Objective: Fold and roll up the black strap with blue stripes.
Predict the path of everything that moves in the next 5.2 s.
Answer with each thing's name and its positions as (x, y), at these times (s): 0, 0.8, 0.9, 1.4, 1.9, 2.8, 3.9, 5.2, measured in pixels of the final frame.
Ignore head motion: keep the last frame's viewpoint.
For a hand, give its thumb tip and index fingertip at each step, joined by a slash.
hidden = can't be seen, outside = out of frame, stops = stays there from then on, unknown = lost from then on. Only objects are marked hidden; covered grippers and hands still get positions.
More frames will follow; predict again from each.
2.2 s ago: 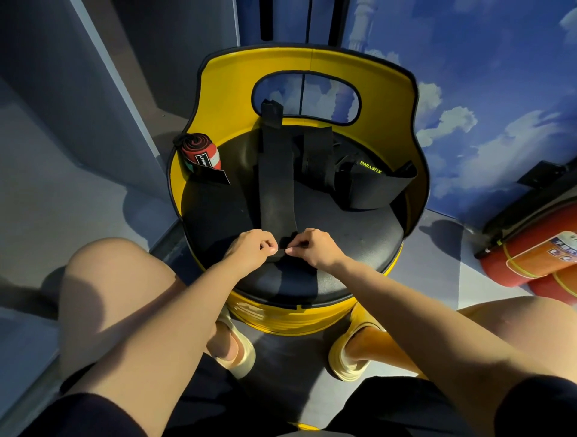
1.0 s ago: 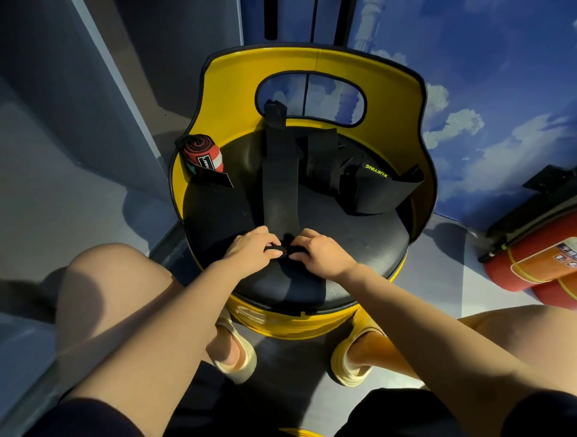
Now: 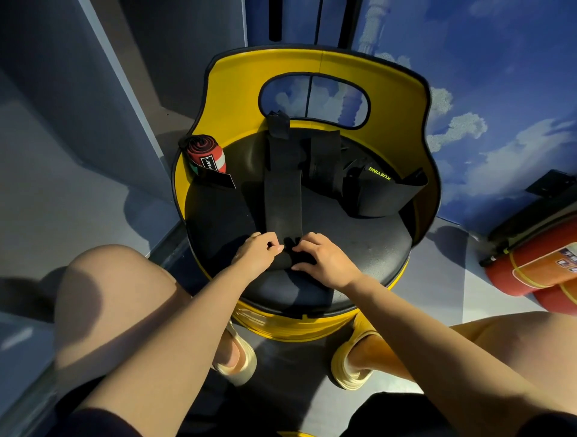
black strap with orange-yellow label: (284, 207) (283, 205) (283, 204) (282, 199) (288, 213) (289, 216) (287, 221) (288, 203)
left hand: (281, 243)/(277, 250) (280, 241)/(275, 232) (279, 238)/(275, 230) (281, 238)/(273, 223) (287, 250)/(280, 237) (288, 261)/(288, 228) (290, 257)/(289, 229) (290, 230)/(286, 208)
right hand: (294, 266)/(294, 248) (292, 250)/(295, 233) (292, 243)/(294, 228) (289, 223)/(294, 222) (293, 237)/(304, 245) (297, 198)/(296, 184) (299, 269)/(296, 243) (296, 226)/(297, 211)

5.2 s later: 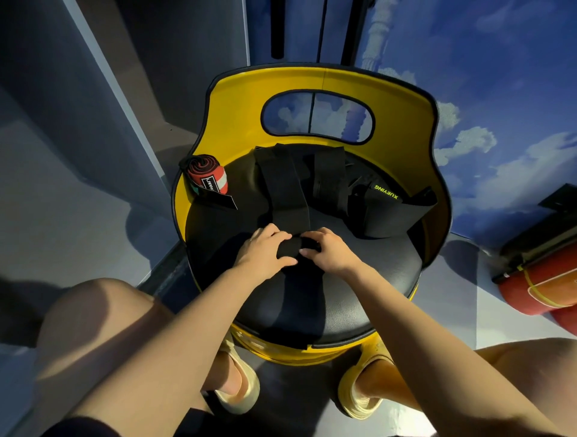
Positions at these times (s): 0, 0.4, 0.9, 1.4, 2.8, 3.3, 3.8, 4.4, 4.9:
black strap with orange-yellow label: (291, 225) (288, 220) (288, 217) (289, 222) (293, 245) (293, 240) (290, 228) (293, 236) (295, 262)
left hand: (293, 254)/(289, 230) (292, 249)/(288, 224) (292, 239)/(286, 210) (292, 243)/(287, 227) (287, 243)/(272, 233) (286, 235)/(282, 232) (293, 247)/(290, 224) (292, 246)/(289, 230) (292, 270)/(290, 260)
right hand: (300, 249)/(301, 232) (300, 245)/(299, 229) (298, 244)/(298, 222) (299, 245)/(298, 232) (300, 276)/(295, 252) (301, 260)/(301, 244) (296, 231)/(301, 228) (301, 261)/(296, 231) (304, 288)/(297, 262)

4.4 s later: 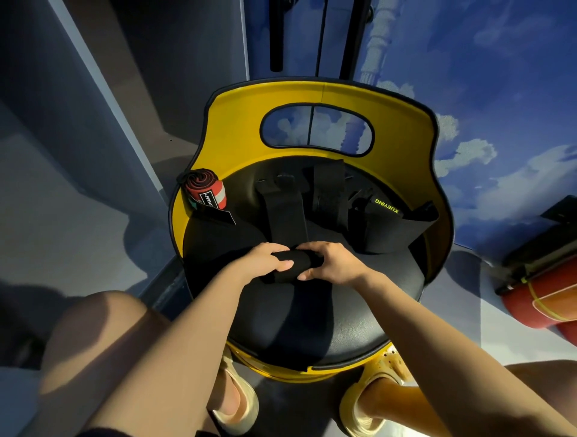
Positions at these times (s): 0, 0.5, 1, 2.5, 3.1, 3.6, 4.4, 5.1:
black strap with orange-yellow label: (292, 252) (294, 279) (292, 269) (293, 277) (291, 271) (291, 265) (291, 259) (286, 235)
left hand: (292, 262)/(288, 246) (291, 288)/(289, 277) (288, 259)/(289, 259) (293, 305)/(289, 258) (289, 294)/(292, 257) (290, 281)/(291, 253) (291, 253)/(290, 239) (289, 234)/(280, 213)
right hand: (300, 278)/(296, 247) (303, 308)/(296, 280) (302, 284)/(302, 256) (294, 286)/(298, 284) (285, 234)/(293, 244) (292, 235)/(301, 231) (299, 281)/(294, 243) (291, 250)/(292, 214)

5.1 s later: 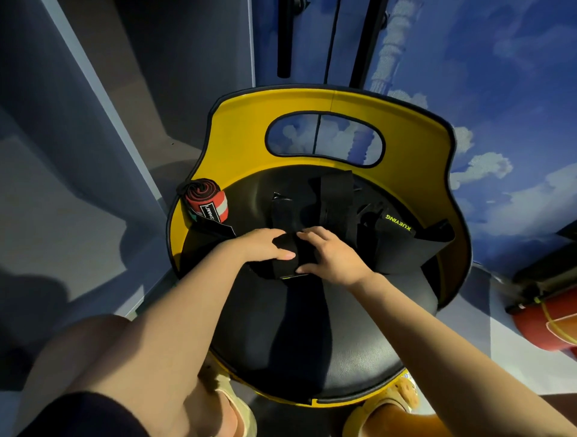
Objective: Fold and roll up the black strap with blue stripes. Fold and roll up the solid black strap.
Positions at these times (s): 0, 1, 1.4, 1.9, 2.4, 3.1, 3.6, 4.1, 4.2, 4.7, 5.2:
black strap with orange-yellow label: (291, 252) (291, 218) (289, 211) (286, 214) (267, 211) (210, 246) (207, 225) (208, 224) (208, 229) (198, 229) (198, 229)
black XUEYING wrist strap: (356, 214) (356, 214) (356, 214) (356, 214) (356, 214) (356, 214) (356, 214) (356, 214) (356, 214) (345, 205) (327, 207)
left hand: (295, 252)/(285, 228) (293, 221)/(287, 201) (289, 228)/(284, 188) (283, 231)/(278, 189) (270, 230)/(249, 181) (207, 272)/(198, 230) (204, 245)/(193, 211) (199, 241)/(190, 203) (198, 244)/(186, 199) (290, 220)/(286, 201) (319, 209)/(317, 192)
right hand: (296, 269)/(298, 229) (289, 227)/(292, 200) (283, 198)/(286, 195) (289, 236)/(286, 190) (273, 238)/(279, 184) (219, 272)/(209, 231) (212, 247)/(203, 210) (209, 249)/(214, 206) (211, 252)/(218, 205) (329, 209)/(344, 200) (328, 209)/(337, 189)

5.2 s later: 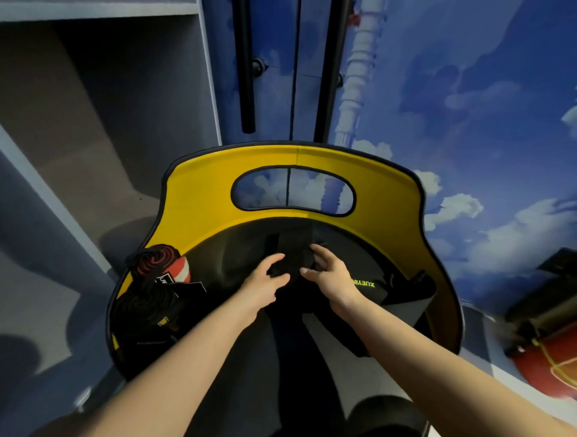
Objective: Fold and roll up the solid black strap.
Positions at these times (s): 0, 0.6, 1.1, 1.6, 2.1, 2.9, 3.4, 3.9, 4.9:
black XUEYING wrist strap: (302, 263) (306, 256) (304, 262) (293, 259) (302, 259) (272, 287) (270, 279) (279, 288) (279, 321)
left hand: (289, 274)/(287, 254) (276, 231)/(262, 210) (293, 253)/(294, 256) (273, 236)/(266, 232) (276, 261)/(277, 240) (264, 258)/(257, 249) (258, 267)/(251, 260) (282, 305)/(271, 294) (277, 308)/(273, 284)
right hand: (301, 272)/(309, 247) (314, 264)/(313, 266) (312, 283)/(318, 265) (331, 286)/(333, 272) (307, 249)/(304, 244) (295, 237)/(299, 232) (268, 289)/(280, 284) (297, 266)/(301, 269) (298, 304)/(300, 294)

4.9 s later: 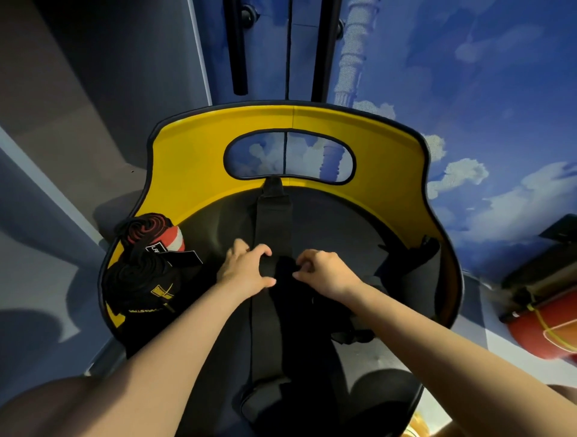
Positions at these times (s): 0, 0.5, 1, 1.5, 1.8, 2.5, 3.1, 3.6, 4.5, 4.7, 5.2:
second black XUEYING wrist strap: (401, 293) (370, 289) (326, 271) (313, 262) (312, 261) (291, 260) (292, 243) (279, 240) (274, 249) (275, 255) (270, 275)
left hand: (273, 276)/(269, 252) (352, 300)/(341, 276) (288, 224)/(281, 218) (292, 238)/(290, 224) (292, 240)/(287, 222) (251, 202)/(258, 195) (293, 184)/(288, 189) (268, 177)/(273, 181) (260, 212)/(254, 199) (252, 222)/(247, 218) (265, 258)/(251, 247)
right hand: (294, 272)/(297, 262) (327, 252)/(330, 267) (314, 230)/(322, 240) (308, 206)/(303, 209) (311, 212)/(302, 214) (294, 236)/(285, 241) (293, 196)/(285, 186) (287, 183)/(294, 183) (286, 206)/(290, 190) (296, 212)/(298, 208) (287, 252)/(294, 235)

